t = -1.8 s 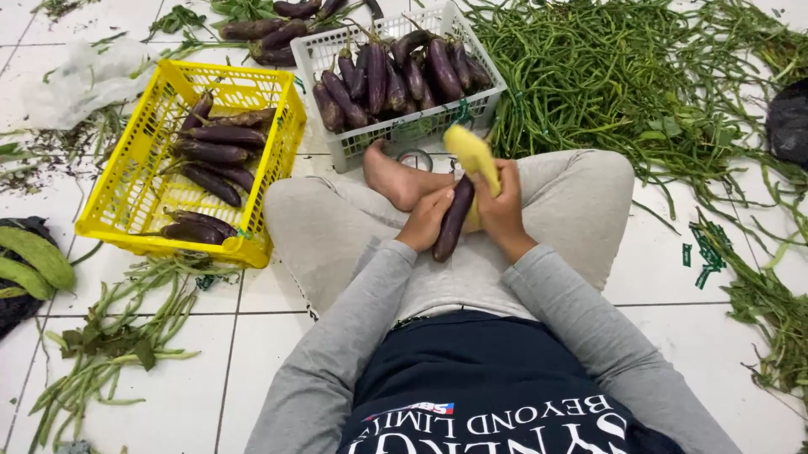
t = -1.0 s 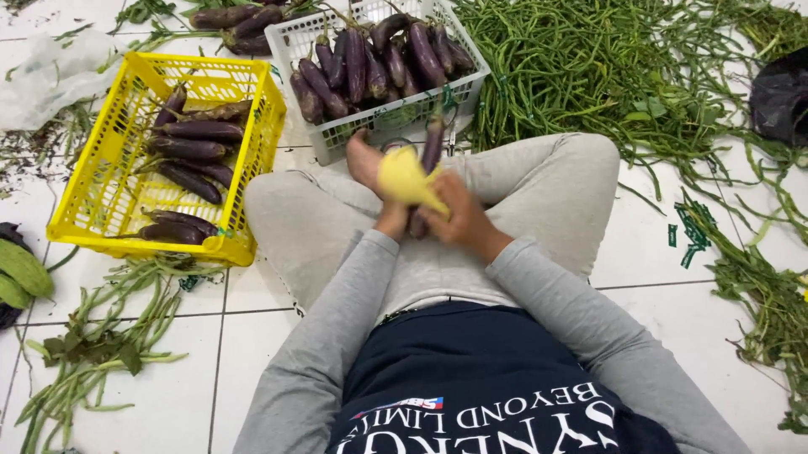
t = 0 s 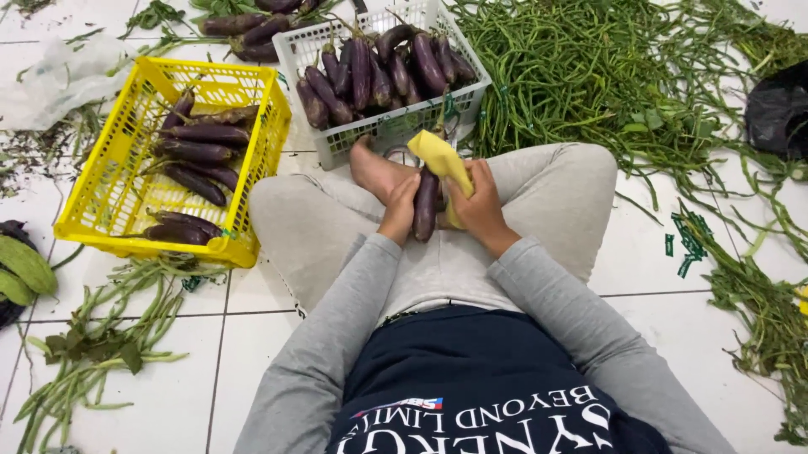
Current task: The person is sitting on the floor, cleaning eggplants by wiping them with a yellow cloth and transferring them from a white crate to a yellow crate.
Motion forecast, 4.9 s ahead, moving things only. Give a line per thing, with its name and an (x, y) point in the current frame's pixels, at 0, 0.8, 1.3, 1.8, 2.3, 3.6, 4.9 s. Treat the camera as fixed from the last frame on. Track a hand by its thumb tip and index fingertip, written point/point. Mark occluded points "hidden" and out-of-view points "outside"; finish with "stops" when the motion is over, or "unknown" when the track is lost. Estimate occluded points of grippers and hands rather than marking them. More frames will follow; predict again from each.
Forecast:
yellow cloth: (441, 161) (398, 202) (455, 186) (546, 195) (585, 46) (428, 35) (407, 69)
long slender purple eggplant: (425, 202) (423, 161) (419, 186) (446, 225) (487, 124) (404, 93) (391, 98)
left hand: (416, 174)/(426, 173) (421, 186)/(424, 175) (449, 202)/(417, 170) (490, 253)/(497, 212) (526, 149)/(509, 99) (431, 77)/(422, 63) (404, 103)/(399, 93)
right hand: (446, 180)/(454, 171) (417, 232)/(419, 214) (484, 171)/(456, 170) (572, 198)/(575, 181) (600, 73)/(609, 41) (436, 33)/(434, 45) (413, 56)/(411, 72)

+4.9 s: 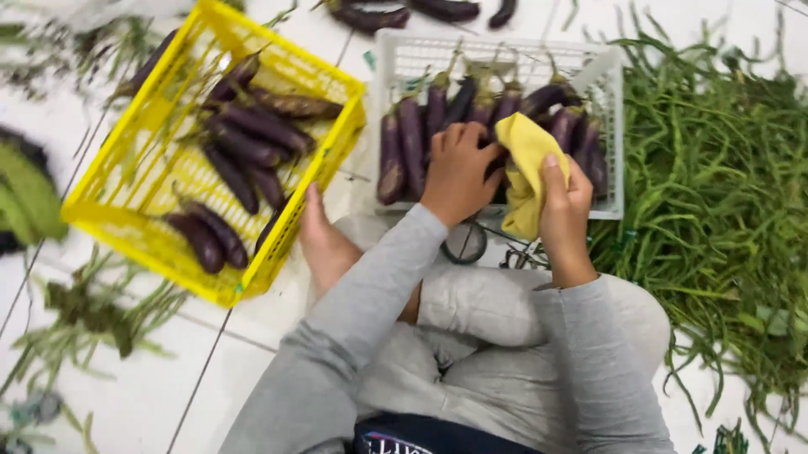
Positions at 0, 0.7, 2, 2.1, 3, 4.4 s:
yellow cloth: (528, 166) (496, 184) (493, 142) (495, 144) (491, 166) (483, 153)
long slender purple eggplant: (486, 151) (457, 170) stops
thick dark purple eggplant: (246, 145) (246, 145) (246, 145) (210, 142) (189, 143) (273, 114)
left hand: (500, 170)/(500, 154) (279, 196)/(269, 181) (255, 160)/(228, 141) (247, 150)/(213, 153) (171, 128)/(186, 137) (256, 94)/(241, 73)
right hand: (546, 154)/(531, 172) (514, 184)/(509, 188) (514, 147)/(509, 139) (513, 150)/(509, 149) (507, 180)/(502, 190) (516, 149)/(495, 164)

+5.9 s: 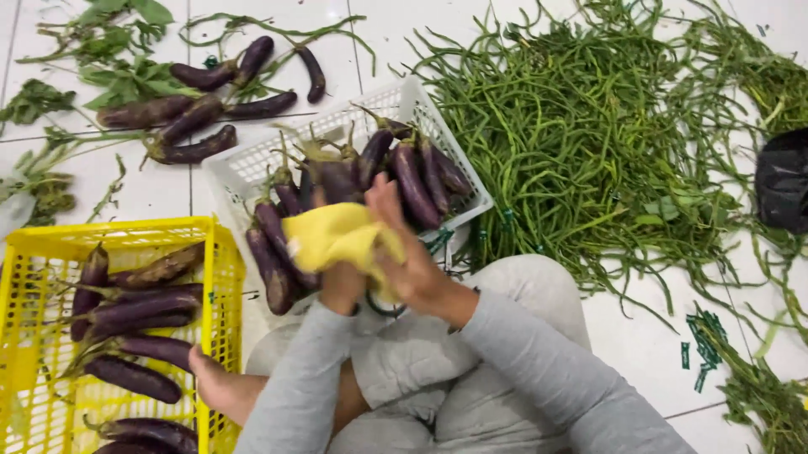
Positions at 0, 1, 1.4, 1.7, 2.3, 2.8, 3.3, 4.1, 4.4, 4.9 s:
yellow cloth: (338, 240) (408, 181) (344, 226) (442, 299) outside (405, 216) (338, 226) (417, 193) (373, 214) (407, 204)
thick dark purple eggplant: (336, 195) (414, 247) (343, 233) (357, 222) (321, 214) (334, 220) (304, 210) (404, 232) (338, 221) (384, 232)
left hand: (378, 237)/(371, 205) (403, 237)/(397, 200) (367, 221)/(364, 190) (330, 224)/(338, 193) (300, 216)/(283, 184) (320, 219)/(309, 189) (344, 249)/(329, 213) (408, 248)/(392, 212) (334, 222)/(322, 193) (364, 235)/(373, 203)
right hand: (372, 249)/(368, 186) (432, 200)/(442, 160) (361, 275)/(355, 242) (483, 339)/(438, 335) outside (464, 180)/(461, 161) (360, 291)/(348, 266) (425, 204)/(426, 185) (378, 235)/(373, 201) (413, 212)/(415, 176)

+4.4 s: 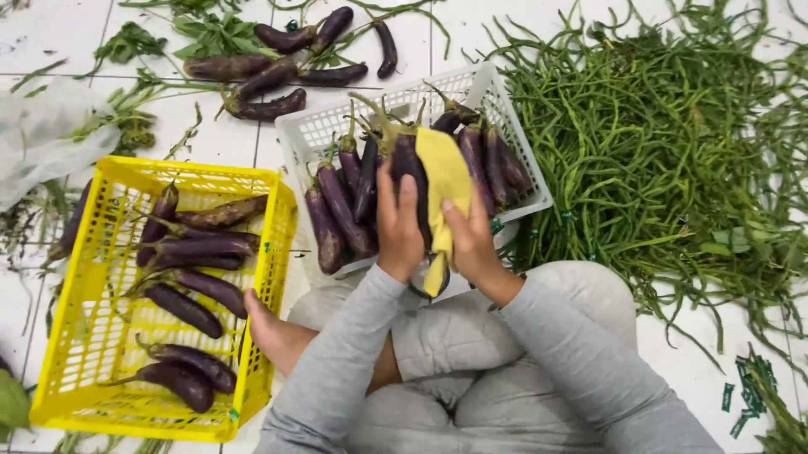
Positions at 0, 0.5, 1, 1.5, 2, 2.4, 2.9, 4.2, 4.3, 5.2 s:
yellow cloth: (444, 183) (479, 180) (469, 171) (432, 188) (437, 184) (471, 172) (436, 183) (427, 185) (460, 176) (501, 187)
thick dark purple eggplant: (410, 183) (450, 203) (444, 192) (409, 170) (406, 170) (445, 194) (402, 163) (397, 162) (434, 189) (474, 202)
left hand: (409, 182)/(400, 154) (432, 201)/(445, 174) (433, 195)/(442, 176) (398, 173)/(400, 152) (390, 163)/(394, 150) (443, 189)/(438, 169) (407, 163)/(405, 152) (397, 170)/(397, 156) (432, 185)/(432, 169) (471, 206)/(472, 185)
right hand: (445, 204)/(446, 171) (484, 188)/(493, 154) (479, 190)/(475, 168) (431, 216)/(424, 193) (436, 215)/(423, 206) (489, 174)/(472, 164) (439, 199)/(427, 191) (430, 205)/(418, 194) (469, 184)/(453, 169) (522, 161)/(530, 120)

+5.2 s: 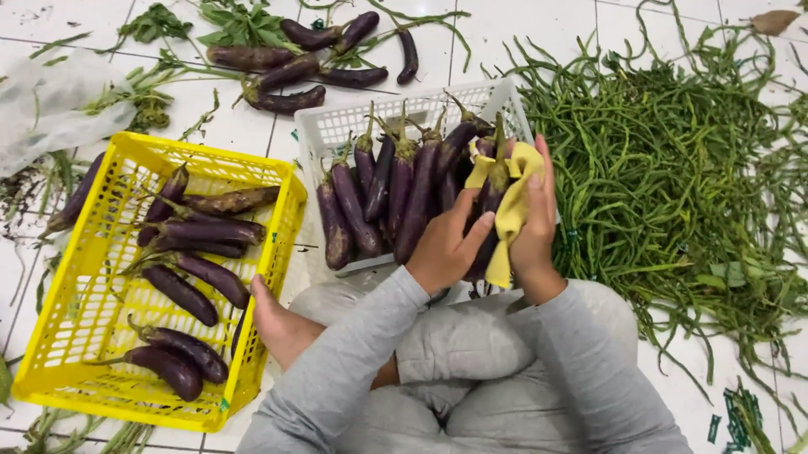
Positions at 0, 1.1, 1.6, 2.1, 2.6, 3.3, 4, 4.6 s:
yellow cloth: (515, 202) (442, 214) (468, 205) (493, 194) (468, 214) (443, 219) (468, 237) (411, 257)
thick dark purple eggplant: (489, 214) (424, 167) (443, 181) (466, 203) (445, 177) (413, 168) (386, 207) (373, 216)
left hand: (486, 218)/(487, 198) (420, 174)/(419, 160) (450, 192)/(445, 171) (466, 206)/(459, 188) (445, 189)/(440, 173) (409, 177)/(389, 149) (413, 218)/(356, 192) (375, 232)/(357, 201)
right hand: (538, 178)/(546, 140) (435, 224)/(446, 184) (461, 207)/(471, 170) (498, 188)/(511, 159) (460, 205)/(472, 172) (432, 214)/(441, 181) (490, 205)/(467, 213) (400, 277)/(395, 250)

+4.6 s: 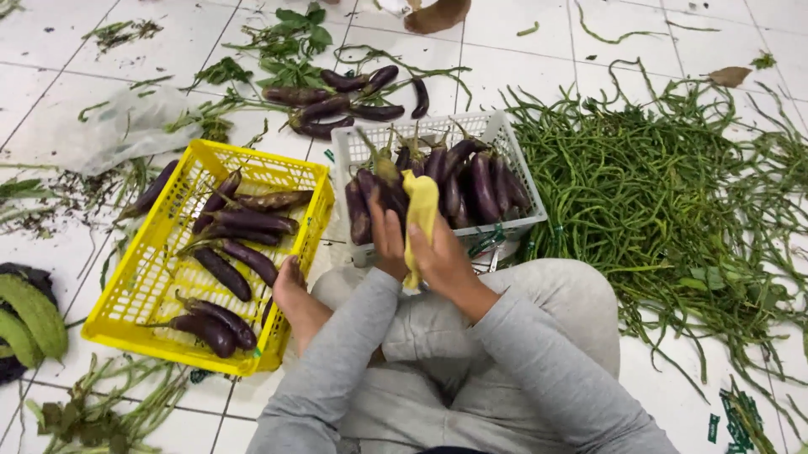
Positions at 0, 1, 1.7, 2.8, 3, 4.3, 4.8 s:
yellow cloth: (420, 217) (460, 167) (432, 153) (464, 176) (446, 200) (405, 155) (430, 178)
thick dark purple eggplant: (393, 199) (436, 167) (411, 155) (448, 147) (437, 154) (394, 149) (414, 153)
left hand: (393, 213)/(381, 186) (432, 168)/(424, 144) (407, 163)/(412, 148) (441, 162)/(431, 141) (444, 165)/(430, 141) (397, 170)/(393, 155) (413, 164)/(410, 146)
right hand: (411, 228)/(409, 215) (467, 168)/(476, 147) (406, 195)/(422, 161) (477, 167)/(473, 149) (461, 169)/(456, 159) (412, 182)/(421, 143) (429, 175)/(439, 154)

